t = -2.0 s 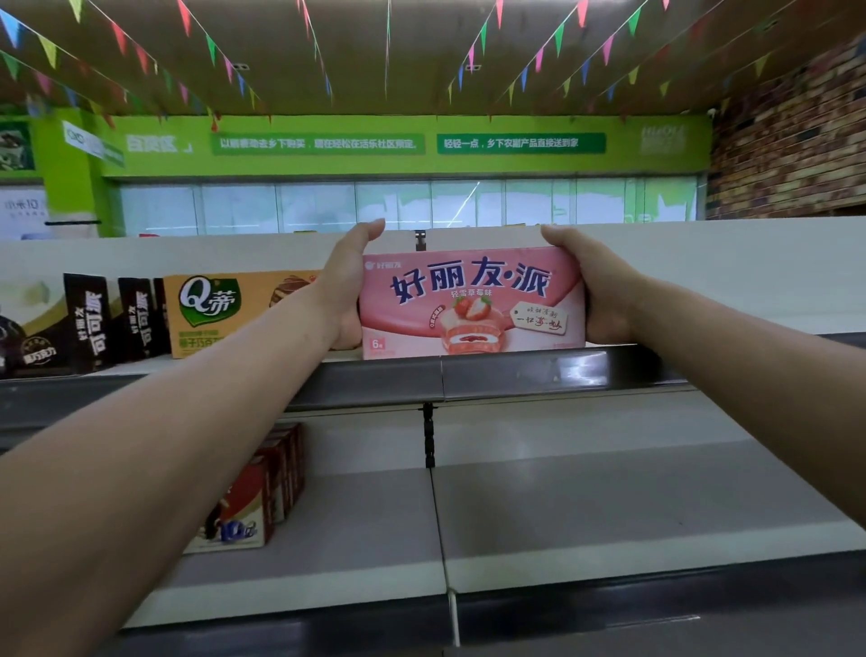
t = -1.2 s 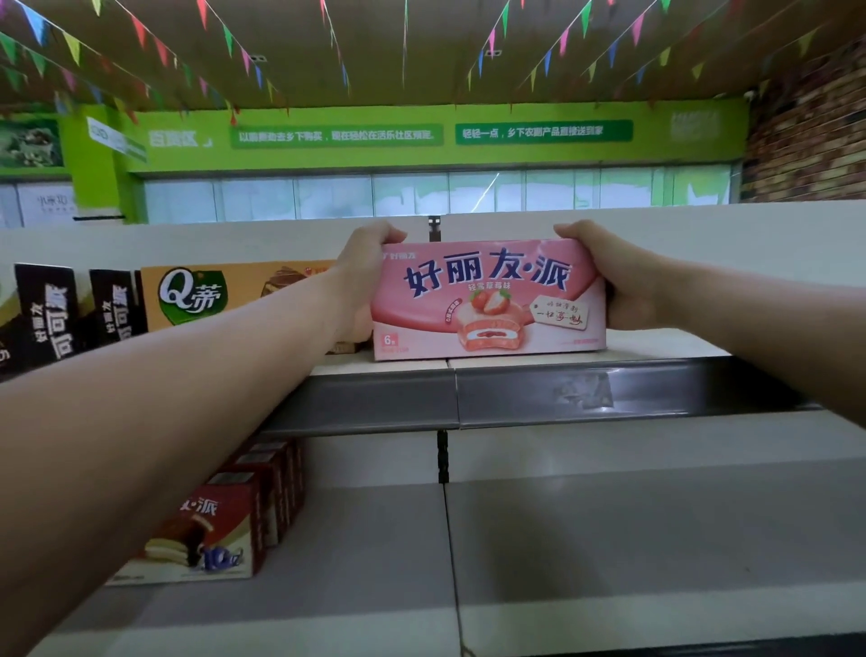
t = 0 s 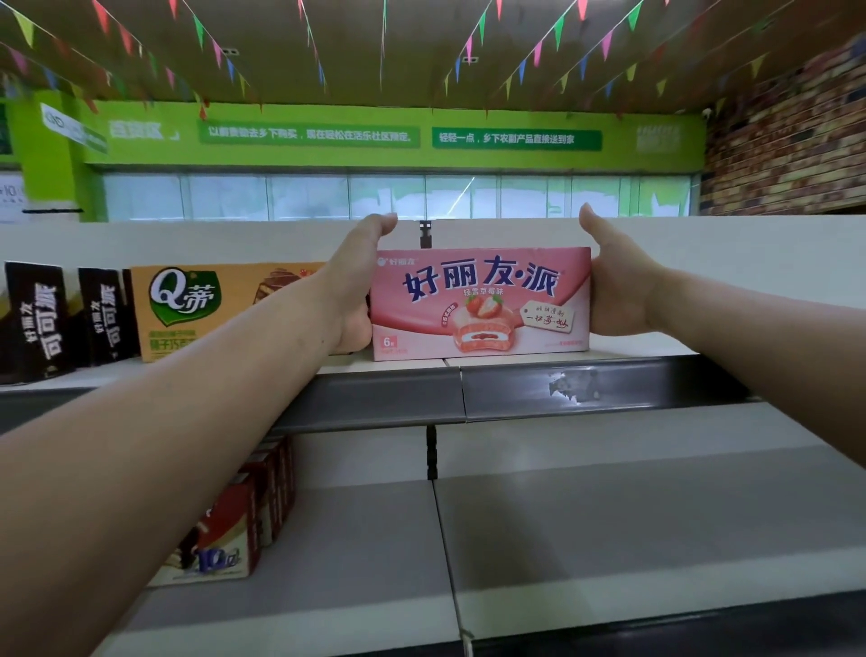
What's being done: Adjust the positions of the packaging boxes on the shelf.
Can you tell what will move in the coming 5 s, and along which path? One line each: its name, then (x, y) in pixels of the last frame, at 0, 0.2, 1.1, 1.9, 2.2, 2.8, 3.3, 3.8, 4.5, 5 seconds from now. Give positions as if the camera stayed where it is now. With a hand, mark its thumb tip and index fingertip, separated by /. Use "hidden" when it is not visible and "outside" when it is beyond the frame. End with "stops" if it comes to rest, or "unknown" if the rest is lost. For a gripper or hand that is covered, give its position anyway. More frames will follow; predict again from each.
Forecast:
left hand: (397, 217)/(426, 268) (390, 204)/(383, 278) (116, 173)/(116, 207) (197, 245)/(196, 276) (193, 247)/(202, 276) (168, 215)/(168, 212) outside/(48, 70) outside outside outside
right hand: (583, 208)/(524, 273) (579, 191)/(538, 267) (247, 173)/(303, 168) unknown

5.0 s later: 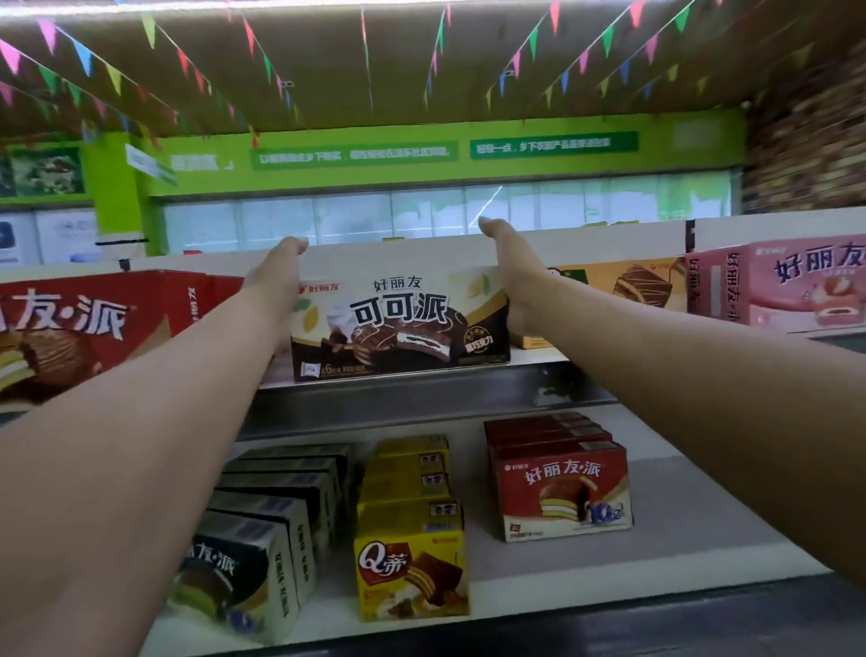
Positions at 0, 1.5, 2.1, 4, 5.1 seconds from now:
orange Q hazelnut cake boxes: (609, 287) (609, 287) (609, 287) (609, 304) (509, 295)
white and brown cocoa pie boxes: (401, 322) (411, 321) (407, 321) (401, 322) (381, 343)
left hand: (314, 232)/(312, 269) (333, 241)/(363, 283) (304, 255)/(334, 277) (337, 261)/(337, 289) outside
right hand: (462, 217)/(481, 256) (468, 237)/(480, 270) (476, 223)/(476, 281) (574, 321)/(563, 275) (146, 276)/(226, 271)

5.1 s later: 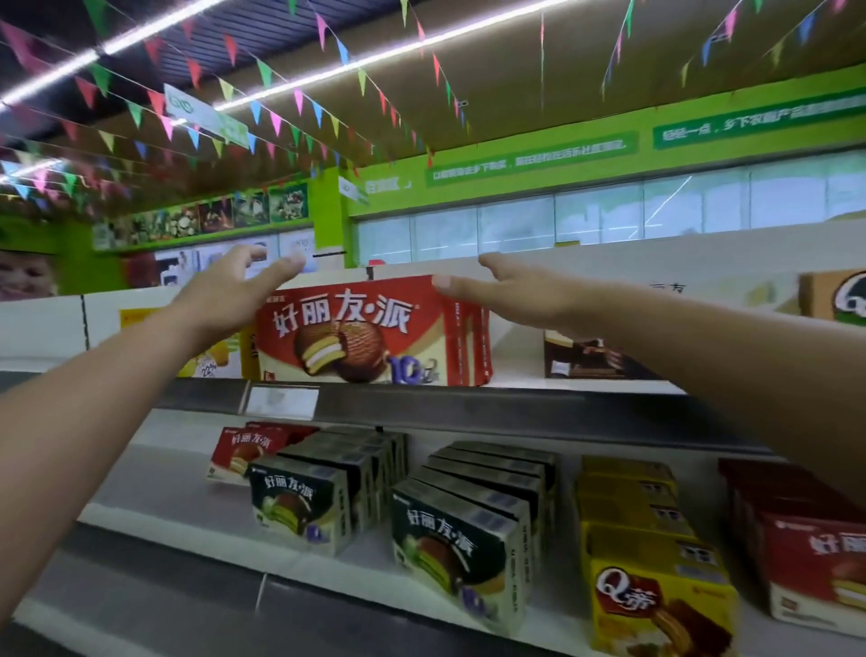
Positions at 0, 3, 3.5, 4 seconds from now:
large red chocolate pie boxes: (355, 332) (355, 332) (355, 332) (397, 339)
right hand: (435, 279)/(473, 275) (474, 208)/(496, 233) (426, 292)/(446, 266) (423, 359)/(434, 329)

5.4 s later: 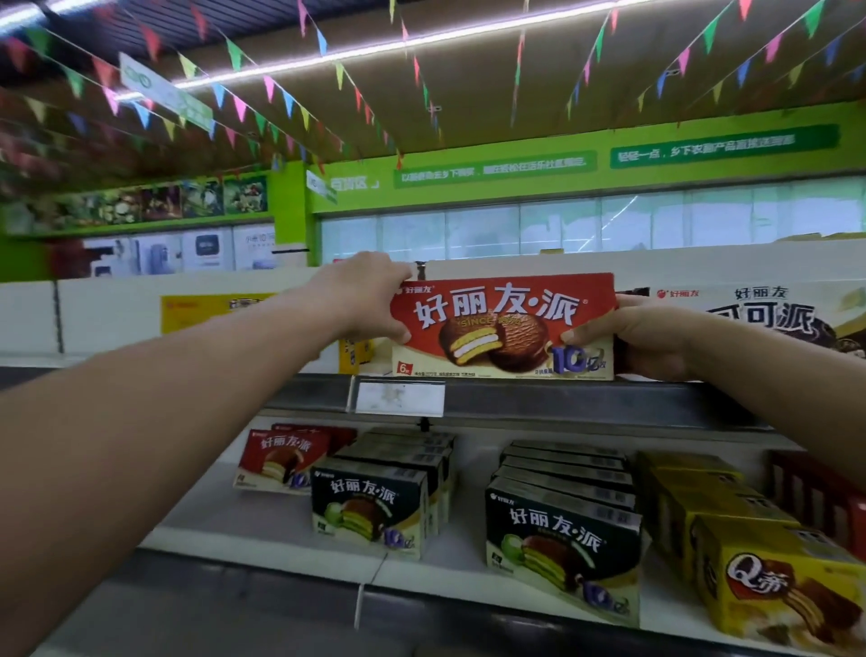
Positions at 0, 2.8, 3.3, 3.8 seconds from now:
yellow egg yolk pie boxes: (230, 318) hidden hidden (260, 335)

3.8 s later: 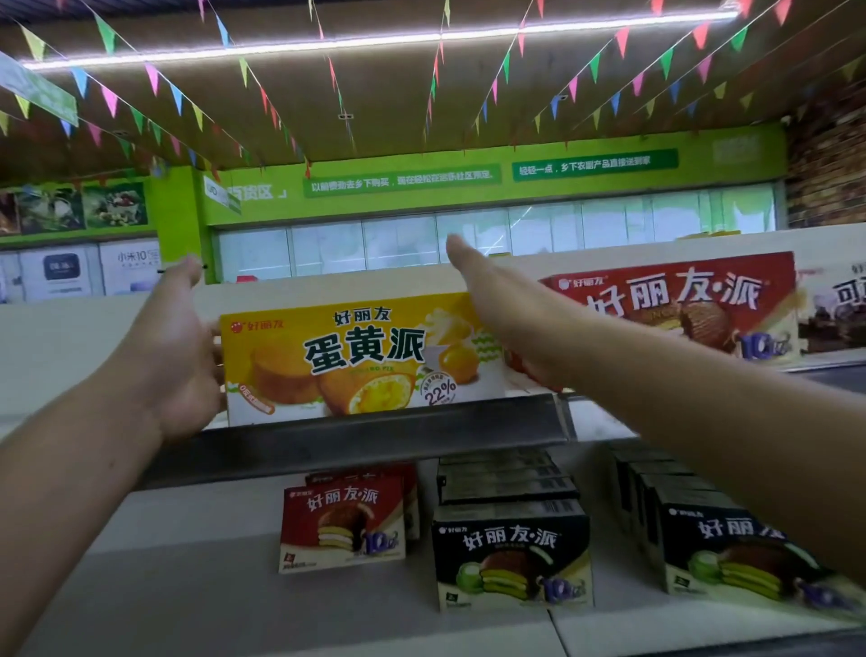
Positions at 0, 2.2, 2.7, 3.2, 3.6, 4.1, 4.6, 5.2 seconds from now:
small red chocolate pie boxes: (342, 522) (342, 522) (342, 522) (343, 518) (354, 513) (354, 507) (349, 507) (336, 513)
left hand: (200, 256)/(274, 307) outside/(256, 620) (230, 640)/(239, 591) (304, 489)/(270, 496) (308, 483)/(327, 500) (322, 529)/(312, 511) (321, 524)/(283, 488) (399, 465)/(393, 458)
right hand: (446, 232)/(459, 262) outside/(474, 607) outside/(402, 576) (324, 515)/(393, 471) (353, 511)/(412, 486) (369, 530)/(397, 493) (359, 517)/(409, 495) (575, 523)/(579, 472)

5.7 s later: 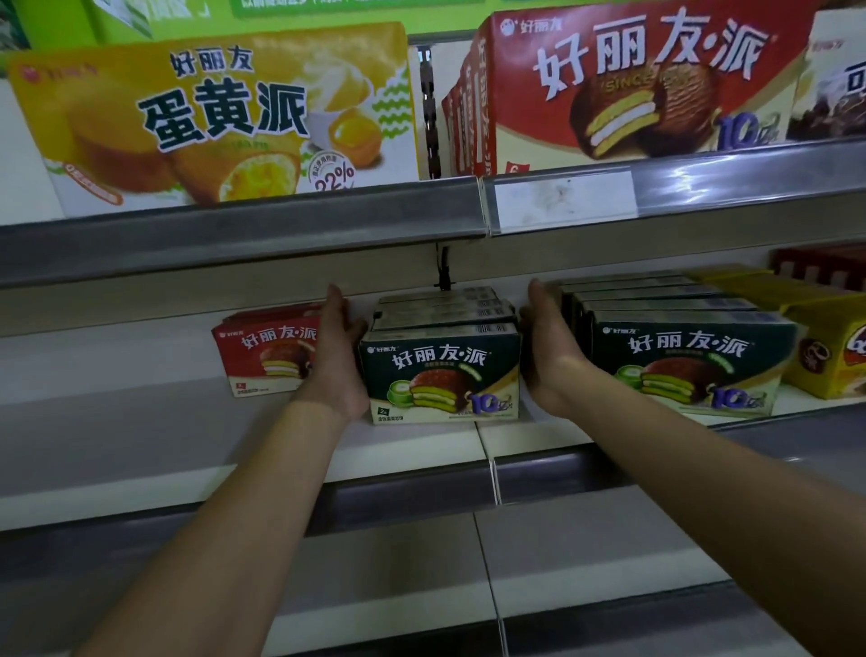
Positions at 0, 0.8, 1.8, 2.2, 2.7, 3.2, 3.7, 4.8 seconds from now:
dark green matcha pie boxes: (690, 363) (690, 363) (690, 363) (690, 363) (690, 363) (636, 372) (616, 373) (592, 354)
left hand: (355, 282)/(383, 322) (351, 286)/(411, 317) (369, 273)/(372, 255) (509, 256)/(445, 227) (583, 268)/(543, 270) (580, 248)/(559, 285) (577, 259)/(598, 291) (526, 266)/(538, 293)
right hand: (526, 279)/(502, 310) (500, 278)/(460, 309) (529, 272)/(514, 290) (613, 309)/(575, 289) (848, 280)/(782, 276) (774, 265)/(730, 281) (720, 250)/(667, 291) (646, 281)/(644, 286)

